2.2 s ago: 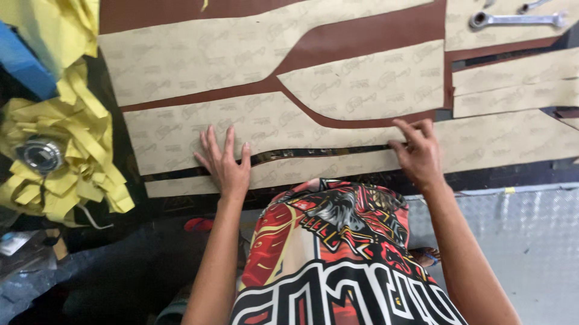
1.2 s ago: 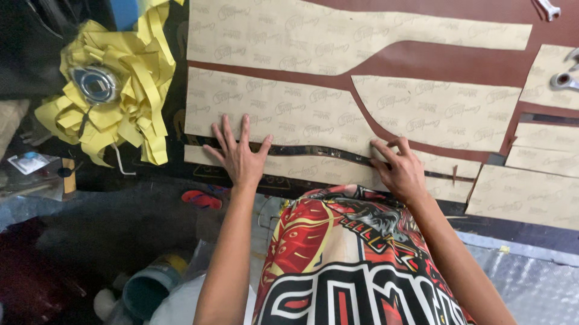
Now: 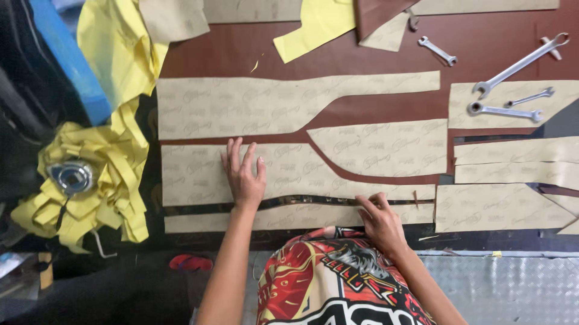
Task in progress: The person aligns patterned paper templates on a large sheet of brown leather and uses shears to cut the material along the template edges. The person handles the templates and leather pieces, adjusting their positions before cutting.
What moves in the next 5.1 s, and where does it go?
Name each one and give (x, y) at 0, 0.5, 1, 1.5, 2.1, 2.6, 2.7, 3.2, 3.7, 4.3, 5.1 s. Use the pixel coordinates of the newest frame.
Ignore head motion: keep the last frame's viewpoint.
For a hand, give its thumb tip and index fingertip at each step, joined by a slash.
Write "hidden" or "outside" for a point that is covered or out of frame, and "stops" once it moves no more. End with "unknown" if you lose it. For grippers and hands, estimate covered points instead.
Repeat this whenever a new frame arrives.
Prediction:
left hand: (261, 160)/(255, 145) (286, 138)/(280, 116) (272, 122)/(256, 99) (269, 117)/(252, 92) (292, 159)/(287, 141) (270, 219)/(263, 198) (268, 218)/(262, 197) (329, 207)/(329, 203) (450, 233)/(453, 218) (489, 226)/(489, 211) (508, 185)/(506, 180)
right hand: (360, 213)/(357, 198) (366, 207)/(362, 194) (395, 99)/(403, 67) (393, 90)/(391, 68) (382, 177)/(381, 166) (397, 218)/(402, 191) (396, 217)/(400, 191) (426, 234)/(429, 225) (505, 236)/(503, 229) outside/(572, 159) (573, 175)/(562, 175)

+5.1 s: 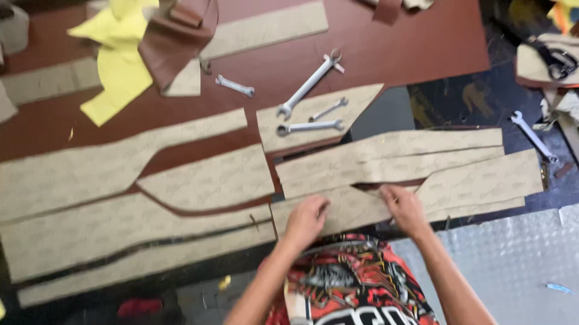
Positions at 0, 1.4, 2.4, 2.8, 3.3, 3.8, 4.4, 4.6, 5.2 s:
black tailor's shears: (541, 51) hidden (400, 128) (391, 129) (382, 131) (378, 129) (368, 127) (366, 129) (364, 132)
thin brown leather strip: (303, 147) (303, 147) (319, 153) (322, 152) (334, 150) (343, 146) (345, 145) (349, 146) (354, 151)
left hand: (327, 209)/(327, 203) (372, 140)/(355, 146) (358, 143)/(361, 142) (359, 141)/(363, 141) (365, 143)/(369, 143) (372, 145)/(375, 145) (375, 147)/(380, 149) (378, 149)/(383, 151) (383, 157)/(388, 160)

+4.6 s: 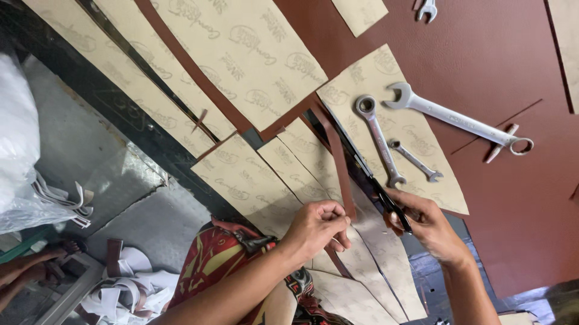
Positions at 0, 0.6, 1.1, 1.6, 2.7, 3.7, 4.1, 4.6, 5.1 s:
black tailor's shears: (371, 179) (367, 180) (322, 232) (253, 163) (227, 98) (242, 61) (222, 77) (290, 160) (275, 119)
thin brown leather strip: (338, 161) (333, 168) (243, 135) (222, 66) (198, 54) (172, 51) (168, 50) hidden hidden
left hand: (349, 219)/(348, 226) (340, 231)/(337, 237) (180, 157)/(180, 161) (150, 54)/(144, 50) (112, 36)/(107, 38) (83, 38)/(79, 40) (94, 31)/(88, 33) (286, 61)/(289, 59) (419, 138)/(433, 148)
right hand: (392, 214)/(380, 192) (386, 217)/(375, 194) (333, 283)/(323, 264) (236, 204)/(233, 183) (176, 128)/(190, 113) (191, 88)/(204, 75) (175, 110)/(193, 96) (251, 166)/(253, 145) (243, 134)/(244, 108)

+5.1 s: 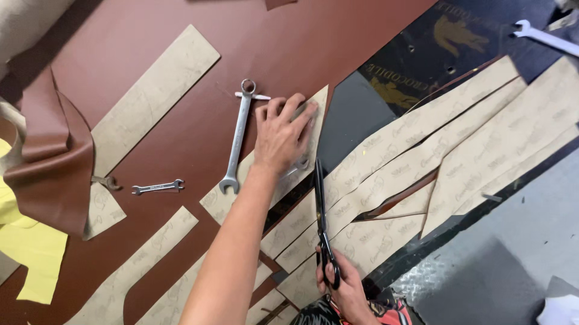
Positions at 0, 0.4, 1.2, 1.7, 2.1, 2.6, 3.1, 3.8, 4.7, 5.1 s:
black tailor's shears: (322, 226) (325, 225) (307, 209) (306, 211) (303, 210) (304, 203) (303, 203) (303, 194) (309, 182) (311, 175)
right hand: (327, 260)/(317, 247) (332, 262)/(323, 248) (308, 247)/(298, 235) (303, 249)/(295, 236) (300, 246)/(292, 234) (300, 243)/(293, 231) (298, 241)/(293, 229) (298, 233)/(291, 222) (303, 218)/(298, 208) (306, 211)/(301, 202)

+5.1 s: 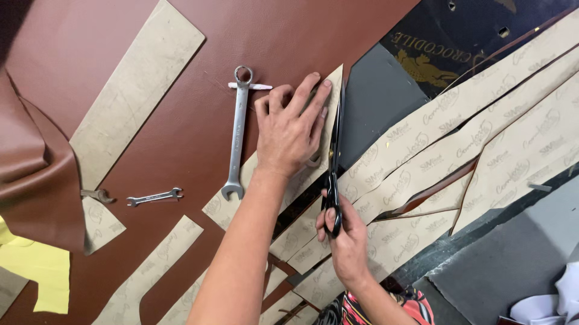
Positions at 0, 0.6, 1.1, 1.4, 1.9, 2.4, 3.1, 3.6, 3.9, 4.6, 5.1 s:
black tailor's shears: (334, 162) (336, 150) (339, 147) (372, 137) outside outside outside outside outside outside outside
large silver combination wrench: (239, 133) (239, 133) (239, 133) (239, 133) (239, 133) (239, 133) (239, 133) (239, 133) (239, 133) (259, 124) (264, 119)
left hand: (322, 110)/(327, 82) (323, 110)/(328, 80) (325, 108)/(330, 79) (326, 106)/(330, 75) (349, 106)/(352, 73) (383, 111)/(377, 73) (381, 106)/(375, 75) (388, 105)/(380, 79) (394, 103)/(387, 79) (289, 117)/(277, 107) (365, 154)/(306, 155)
right hand: (330, 207)/(323, 192) (332, 199)/(325, 183) (335, 196)/(328, 181) (398, 182)/(379, 174) outside outside outside outside outside outside outside

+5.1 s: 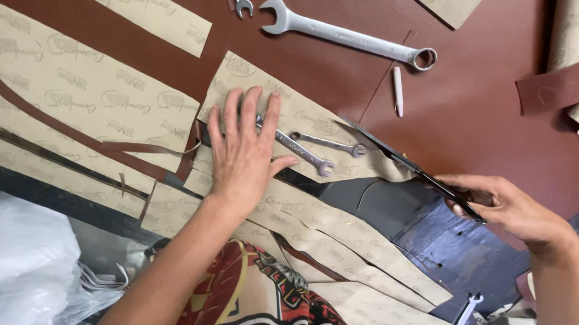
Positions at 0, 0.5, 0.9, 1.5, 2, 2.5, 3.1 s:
black tailor's shears: (413, 168) (404, 165) (392, 155) (383, 141) (370, 130) (363, 118) (469, 155)
left hand: (297, 165)/(274, 97) (296, 165)/(277, 95) (298, 167)/(277, 97) (302, 165)/(275, 95) (305, 166)/(271, 97) (306, 163)/(272, 96) (292, 147)/(293, 114)
right hand: (464, 212)/(440, 186) (454, 209)/(430, 181) (435, 201)/(417, 173) (425, 181)/(408, 158) (412, 168)/(396, 146) (406, 157)/(387, 136) (468, 215)/(456, 193)

